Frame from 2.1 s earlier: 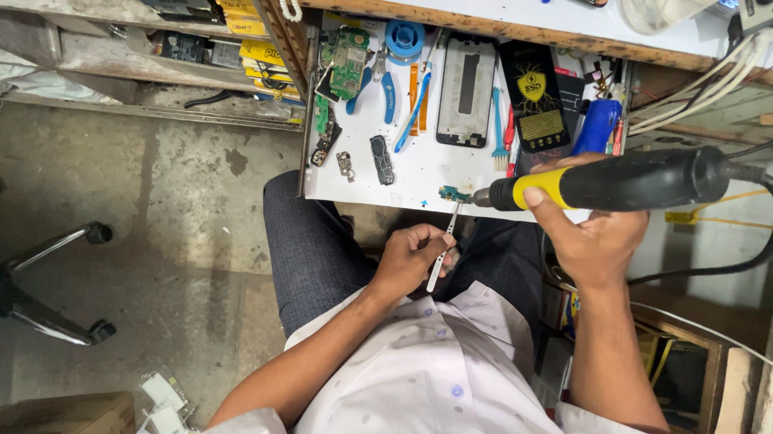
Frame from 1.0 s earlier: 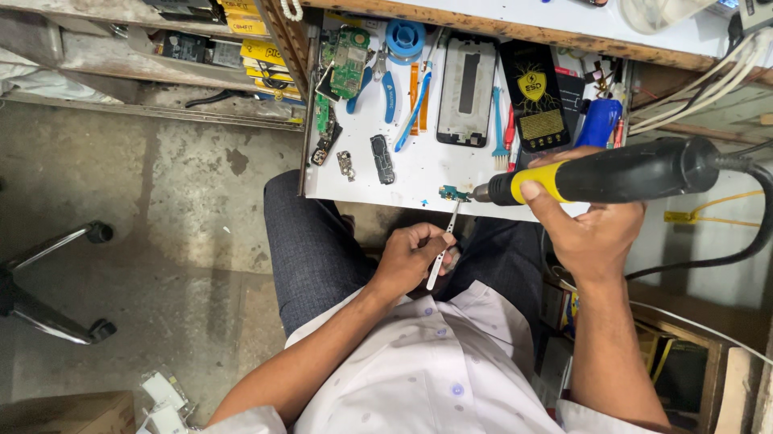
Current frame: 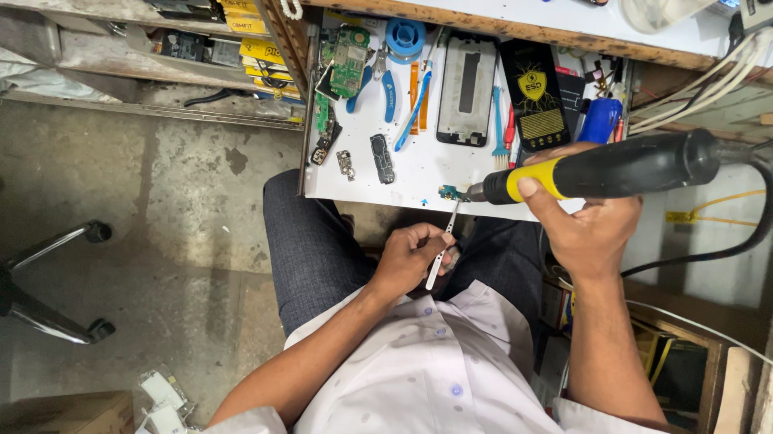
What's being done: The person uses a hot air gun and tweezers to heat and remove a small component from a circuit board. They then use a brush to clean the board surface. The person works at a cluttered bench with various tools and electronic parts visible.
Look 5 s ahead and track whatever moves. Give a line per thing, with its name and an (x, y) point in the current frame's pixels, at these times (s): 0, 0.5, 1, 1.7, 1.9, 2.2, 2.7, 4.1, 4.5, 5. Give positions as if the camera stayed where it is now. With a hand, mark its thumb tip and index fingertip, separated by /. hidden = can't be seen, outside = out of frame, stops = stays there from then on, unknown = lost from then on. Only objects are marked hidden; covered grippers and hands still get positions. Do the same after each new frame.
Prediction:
black and yellow hot air gun: (592, 172) (590, 173) (592, 169) (588, 169) (592, 169) (598, 165) (608, 166) (603, 164) (603, 162) (595, 161)
right hand: (525, 179)/(545, 169) (526, 181)/(551, 162) (526, 176)/(547, 164) (521, 176)/(544, 163) (524, 177)/(547, 164) (527, 173)/(549, 162) (536, 172)/(559, 161) (536, 172)/(561, 157) (535, 170)/(556, 157) (526, 169)/(547, 159)

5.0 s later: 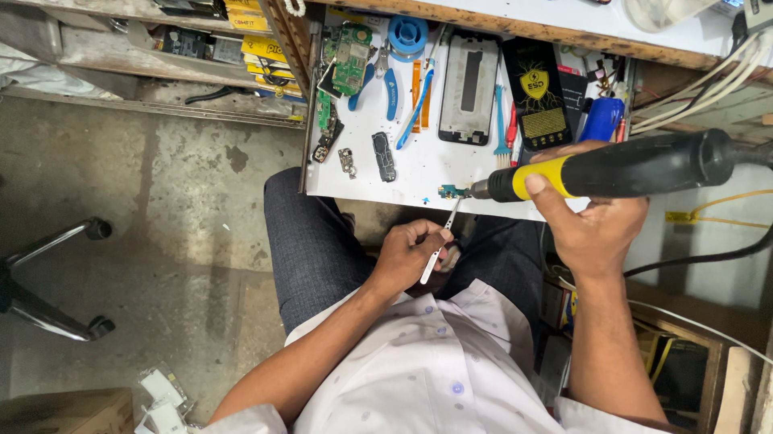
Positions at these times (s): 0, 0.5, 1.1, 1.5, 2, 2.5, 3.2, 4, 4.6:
metal tweezers: (441, 241) (441, 240) (441, 240) (441, 240) (441, 240) (440, 240) (441, 240) (435, 222) (433, 220)
left hand: (444, 236)/(450, 241) (444, 234)/(450, 240) (444, 234)/(449, 239) (444, 235)/(449, 241) (445, 234)/(450, 239) (444, 235)/(449, 239) (443, 235)/(449, 240) (432, 228)/(431, 231) (430, 225)/(431, 228)

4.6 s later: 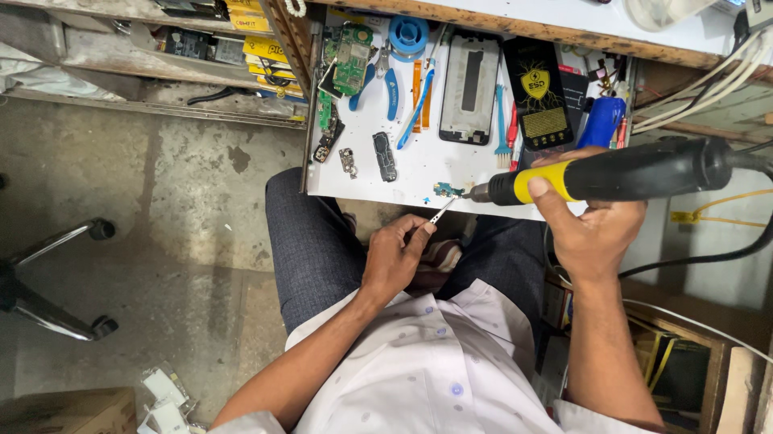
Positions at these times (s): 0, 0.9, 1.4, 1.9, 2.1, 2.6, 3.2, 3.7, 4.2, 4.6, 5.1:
black and yellow hot air gun: (600, 177) (605, 210) (613, 238) (642, 252) (650, 249) (634, 234) (628, 228) (625, 226) (615, 219) stops
metal tweezers: (432, 222) (434, 238) (440, 252) (459, 256) (462, 252) (457, 245) stops
small teal circuit board: (448, 190) (458, 210) stops
left hand: (430, 227)/(431, 229) (426, 247)/(431, 245) (434, 261)/(438, 258) (456, 263)/(456, 265) (457, 261)/(456, 261) (449, 254)/(449, 257) (447, 253)/(449, 254) stops
right hand: (535, 181)/(561, 167) (543, 211)/(562, 193) (545, 241)/(565, 222) (580, 250)/(598, 238) (584, 251)/(605, 239) (574, 240)/(600, 224) (567, 235)/(594, 217) (562, 233)/(587, 220) (551, 230)/(579, 212) stops

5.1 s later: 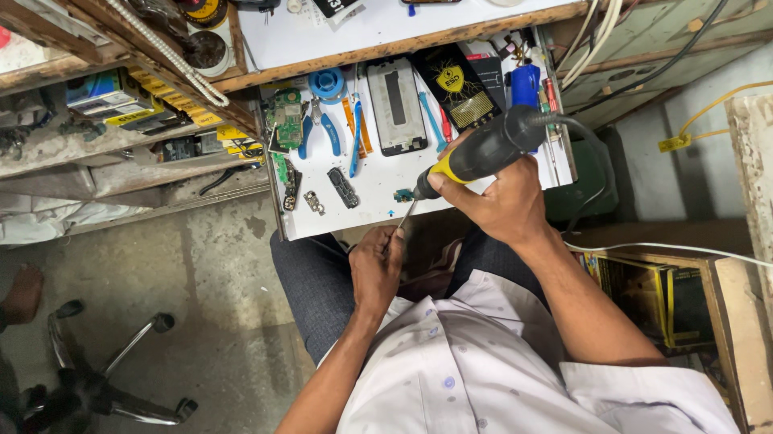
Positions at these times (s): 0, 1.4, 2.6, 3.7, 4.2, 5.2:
black and yellow hot air gun: (479, 152) (484, 150) (495, 155) (491, 168) (489, 163) (482, 161)
right hand: (435, 177)/(449, 159) (437, 174)/(451, 156) (450, 171)/(461, 159) (445, 180)/(458, 167) (444, 175)/(457, 163) (434, 176)/(446, 164)

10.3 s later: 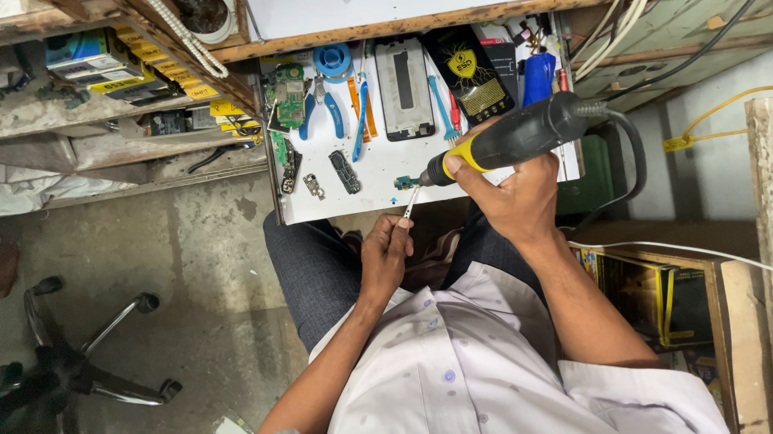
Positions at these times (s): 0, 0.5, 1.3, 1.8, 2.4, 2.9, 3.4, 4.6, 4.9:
black and yellow hot air gun: (502, 141) (504, 148) (503, 146) (513, 143) (609, 157) (620, 160) (618, 159) stops
metal tweezers: (407, 212) (407, 216) (405, 214) (392, 213) (369, 196) (363, 178) (360, 181) (364, 186) (368, 190)
tiny metal component: hidden hidden (414, 190) (400, 184) (380, 165) (378, 154) stops
left hand: (405, 220)/(411, 228) (404, 224)/(411, 232) (403, 222)/(408, 230) (390, 218)/(396, 228) (366, 205)/(363, 206) (361, 194)/(357, 182) (361, 192)/(353, 179) (366, 195)/(357, 185) (371, 197)/(364, 188)
right hand: (450, 158)/(464, 146) (449, 163)/(463, 153) (452, 161)/(465, 150) (463, 158)/(476, 144) (591, 154)/(616, 132) (609, 155)/(630, 139) (604, 155)/(622, 140) stops

